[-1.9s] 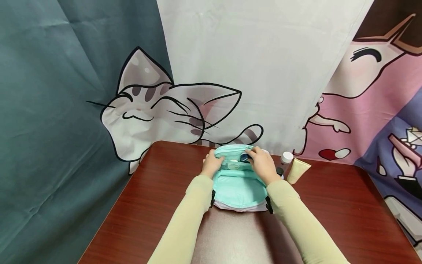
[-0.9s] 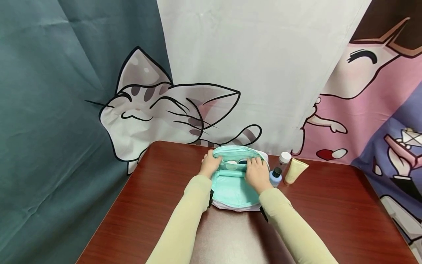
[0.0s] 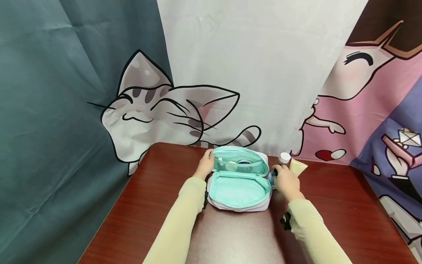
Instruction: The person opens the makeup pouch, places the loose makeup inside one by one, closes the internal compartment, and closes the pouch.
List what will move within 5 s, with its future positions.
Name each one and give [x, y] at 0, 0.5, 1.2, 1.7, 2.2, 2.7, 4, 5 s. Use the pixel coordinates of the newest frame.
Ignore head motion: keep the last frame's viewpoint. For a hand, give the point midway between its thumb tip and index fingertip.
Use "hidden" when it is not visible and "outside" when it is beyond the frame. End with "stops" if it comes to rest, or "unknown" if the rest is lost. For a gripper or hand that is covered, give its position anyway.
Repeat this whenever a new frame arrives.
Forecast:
blue bottle with black cap: [273, 177] [249, 180] [228, 194] [230, 197] stops
cream yellow cosmetic tube: [296, 169] [296, 169] [296, 169] [296, 169] [296, 169] [293, 171] [238, 171] [235, 191]
right hand: [275, 173] [253, 172] [237, 195] [245, 190] [288, 157] [301, 171] [246, 168] [249, 190]

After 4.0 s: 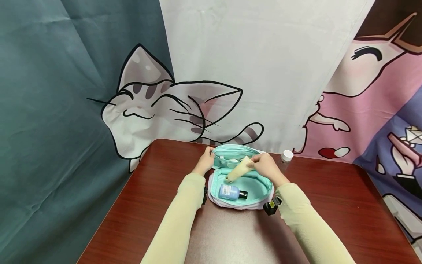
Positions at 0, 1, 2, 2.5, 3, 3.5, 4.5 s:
cream yellow cosmetic tube: [240, 169] [237, 189] stops
clear bottle with white cap: [284, 162] [284, 162] [284, 162] [283, 164] [285, 168] [271, 166] [242, 178]
right hand: [248, 166] [251, 188] [248, 187] [282, 151] [285, 162] [273, 152] [252, 175]

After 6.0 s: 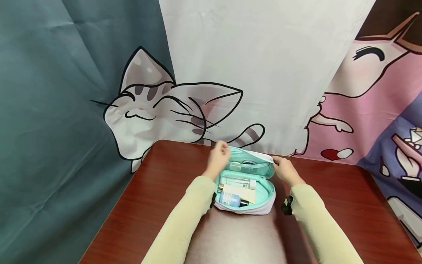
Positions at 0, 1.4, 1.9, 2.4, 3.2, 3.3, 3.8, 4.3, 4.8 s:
left hand: [236, 154] [269, 170] [266, 170] [262, 170] [255, 170] [252, 170] [245, 169] [236, 168] [227, 166]

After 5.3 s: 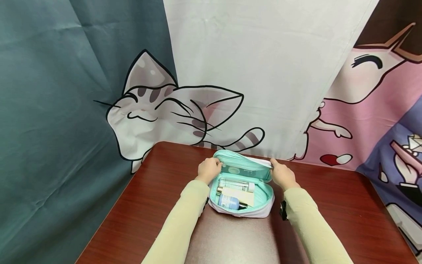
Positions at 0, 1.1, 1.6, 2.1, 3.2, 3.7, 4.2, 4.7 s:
pale pink makeup pouch with mint lining: [242, 185] [242, 185] [242, 185] [241, 187] [240, 195] stops
left hand: [220, 167] [214, 163] [212, 158] [212, 158] [212, 184] [214, 186] stops
right hand: [271, 167] [272, 166] [267, 172] [267, 176] [272, 183] unknown

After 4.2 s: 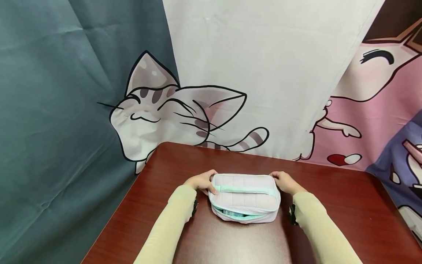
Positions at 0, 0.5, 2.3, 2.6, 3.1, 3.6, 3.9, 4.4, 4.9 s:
pale pink makeup pouch with mint lining: [245, 197] [245, 197] [249, 185] stops
left hand: [218, 187] [218, 188] [229, 172] [259, 189] unknown
right hand: [270, 180] [279, 186] [282, 182] [285, 183] [290, 188] [292, 195] [291, 197] [292, 204] [274, 215]

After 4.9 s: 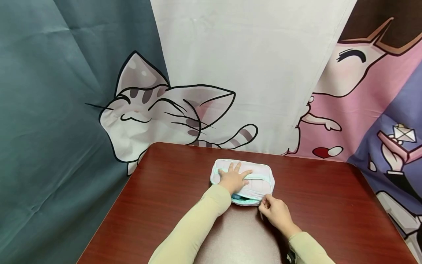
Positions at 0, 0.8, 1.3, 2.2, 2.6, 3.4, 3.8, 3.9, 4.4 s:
left hand: [252, 177] [251, 173] [237, 205] [241, 203] [236, 203] [207, 191] [206, 179] [206, 178] unknown
right hand: [265, 207] [245, 199] [250, 175] [244, 181] [244, 183] stops

